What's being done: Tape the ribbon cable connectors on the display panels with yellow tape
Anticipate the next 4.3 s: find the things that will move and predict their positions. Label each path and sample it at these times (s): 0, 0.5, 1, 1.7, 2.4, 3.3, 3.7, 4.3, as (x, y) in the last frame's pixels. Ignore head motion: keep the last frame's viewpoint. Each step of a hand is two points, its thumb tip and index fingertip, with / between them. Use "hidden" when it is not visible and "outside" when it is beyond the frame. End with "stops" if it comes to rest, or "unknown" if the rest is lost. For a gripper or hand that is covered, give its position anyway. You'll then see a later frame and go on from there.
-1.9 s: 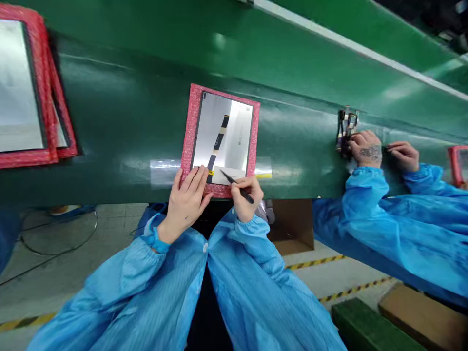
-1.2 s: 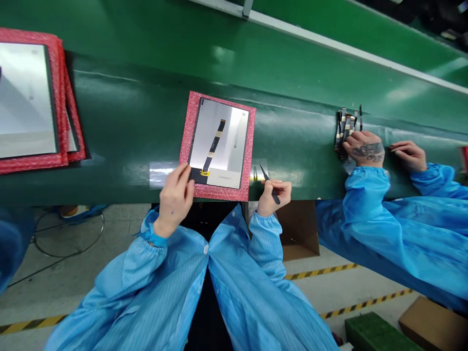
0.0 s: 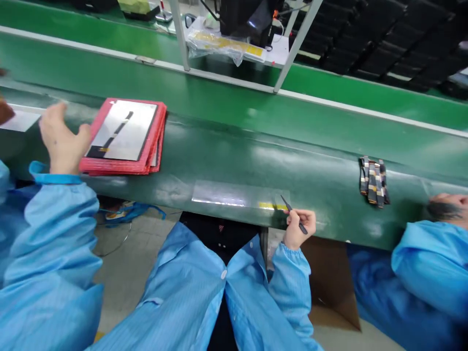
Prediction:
black tweezers: (295, 215) (279, 222) (279, 221) (281, 220) (290, 223) (290, 207) stops
piece of yellow tape: hidden (261, 206) (261, 206) (262, 206) (265, 204) (269, 189) stops
left hand: (93, 120)/(70, 104) (253, 219)/(259, 210) (253, 219)/(260, 209) (253, 219)/(260, 210) (240, 210)/(245, 199) (242, 216)/(249, 196) (247, 221)/(257, 204) (237, 216)/(260, 206)
right hand: (290, 209)/(295, 213) (275, 220)/(277, 223) (275, 218)/(277, 222) (276, 217)/(279, 221) (289, 221)/(297, 225) (289, 204)/(293, 205) stops

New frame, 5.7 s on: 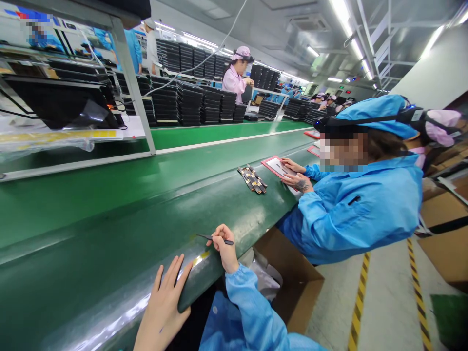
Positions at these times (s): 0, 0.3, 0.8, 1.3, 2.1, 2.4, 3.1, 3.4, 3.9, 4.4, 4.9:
black tweezers: (216, 239) (215, 239) (218, 251) (222, 290) (251, 264) (220, 266) (187, 290) (186, 291) (186, 291) (216, 260) (221, 242)
display panel on pink bubble wrap: (279, 169) (279, 169) (279, 169) (279, 169) (196, 213) (165, 246) (158, 246) (156, 247) stops
piece of yellow tape: (192, 237) (193, 237) (192, 244) (182, 288) (221, 253) (191, 266) (160, 289) stops
left hand: (176, 299)/(192, 264) (176, 299)/(192, 264) (180, 282)/(175, 257) (196, 222)/(199, 225) (188, 218)/(188, 209) (135, 267)/(125, 251) (125, 313)/(128, 293) (126, 314)/(131, 296) (150, 324)/(159, 292) (165, 312)/(163, 284) (134, 303)/(127, 294)
right hand: (213, 238)/(217, 236) (213, 238)/(217, 236) (212, 250)/(218, 248) (219, 288)/(226, 287) (246, 265)/(256, 263) (216, 265)/(225, 262) (181, 290)/(189, 289) (181, 292)/(187, 290) (181, 292)/(186, 291) (211, 255)/(216, 258) (219, 239)/(223, 240)

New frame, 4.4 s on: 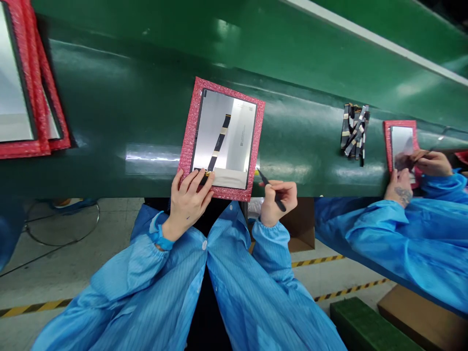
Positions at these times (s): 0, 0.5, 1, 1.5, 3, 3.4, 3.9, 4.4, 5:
black tweezers: (271, 191) (280, 179) (283, 178) (284, 177) (261, 187) (271, 189) (272, 171) (271, 174) (259, 223)
piece of yellow tape: hidden hidden hidden hidden (240, 176) (245, 175) (249, 157) (250, 158) (226, 211)
left hand: (209, 190)/(215, 172) (192, 169)/(188, 159) (193, 144)/(178, 131) unknown
right hand: (268, 183)/(272, 190) (279, 174)/(283, 178) (281, 172)/(285, 176) (280, 171)/(285, 175) (259, 185)/(264, 188) (271, 186)/(279, 188) (271, 170)/(277, 171) (272, 171)/(277, 172) (255, 220)/(263, 222)

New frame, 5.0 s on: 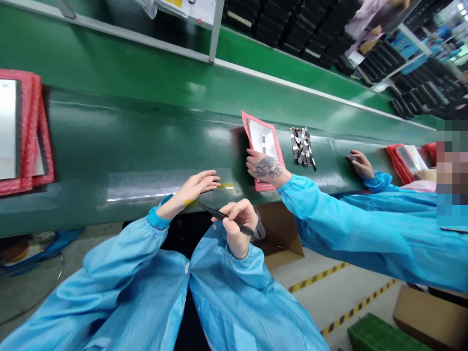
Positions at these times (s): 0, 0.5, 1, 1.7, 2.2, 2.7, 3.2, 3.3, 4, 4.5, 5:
black tweezers: (226, 218) (257, 225) (247, 207) (216, 202) (214, 202) (216, 202) (253, 186) (253, 186) (255, 185) (255, 185) (239, 198)
display panel on pink bubble wrap: (263, 146) (260, 156) (203, 159) (201, 159) (201, 159) (201, 159) (201, 159) (201, 159) (179, 159) (4, 137) (4, 137)
piece of yellow tape: (190, 202) (231, 203) (221, 190) (190, 189) (190, 189) (190, 189) (190, 189) (190, 189) (155, 183) outside hidden
left hand: (215, 178)/(217, 173) (243, 157)/(243, 158) (171, 163)/(171, 158) (180, 199)/(181, 190) (179, 202)/(184, 194) (190, 208)/(194, 187) (194, 207)/(185, 185) (184, 198)/(175, 180) (138, 162)/(118, 147) outside (212, 201)/(218, 191)
right hand: (222, 216)/(230, 218) (254, 220)/(260, 224) (243, 204)/(251, 207) (212, 198)/(218, 201) (210, 200)/(215, 202) (215, 199)/(219, 201) (251, 183)/(255, 185) (252, 183)/(256, 185) (254, 182)/(258, 183) (251, 182)/(256, 183) (236, 197)/(236, 200)

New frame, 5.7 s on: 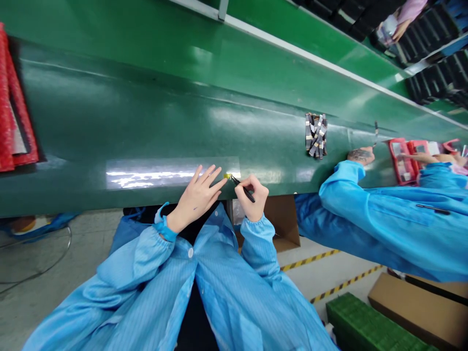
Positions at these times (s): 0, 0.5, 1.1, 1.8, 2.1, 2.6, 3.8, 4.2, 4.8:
black tweezers: (243, 188) (247, 188) (257, 188) (215, 169) (216, 171) (215, 172) (211, 173) stops
piece of yellow tape: (229, 175) (228, 176) (235, 175) (185, 160) (187, 161) (188, 163) stops
left hand: (218, 191)/(227, 181) (218, 191)/(227, 181) (218, 191)/(225, 181) (211, 195)/(228, 182) (210, 195)/(230, 181) (209, 195)/(228, 184) (206, 192)/(224, 182) stops
right hand: (239, 187)/(242, 192) (243, 186)/(246, 188) (256, 186)/(264, 188) (210, 167)/(218, 168) (212, 170)/(219, 171) (212, 170)/(218, 171) (208, 172)/(216, 171) (205, 171)/(214, 170) (204, 171)/(213, 170)

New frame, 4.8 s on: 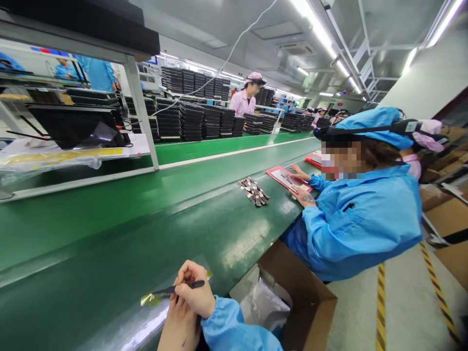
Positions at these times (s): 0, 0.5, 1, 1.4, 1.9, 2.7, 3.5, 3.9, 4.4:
black tweezers: (179, 289) (179, 288) (190, 298) outside (247, 317) (190, 291) (189, 292) (189, 292) (202, 278)
display panel on pink bubble wrap: (287, 179) (287, 179) (287, 179) (287, 179) (215, 220) (168, 252) (159, 256) stops
piece of yellow tape: (147, 299) (147, 298) (152, 304) outside (208, 310) (161, 302) stops
left hand: (189, 316)/(200, 291) (189, 311)/(201, 288) (201, 304)/(200, 273) (203, 243)/(207, 246) (193, 232)/(195, 234) (125, 335)/(133, 317) (133, 341)/(145, 321) (153, 339)/(165, 305) (168, 327)/(164, 294)
right hand: (170, 290)/(181, 282) (170, 290)/(181, 282) (184, 299)/(196, 291) outside (244, 314)/(252, 314) (185, 291)/(192, 285) (184, 292)/(189, 289) (184, 292)/(188, 290) (199, 278)/(201, 277)

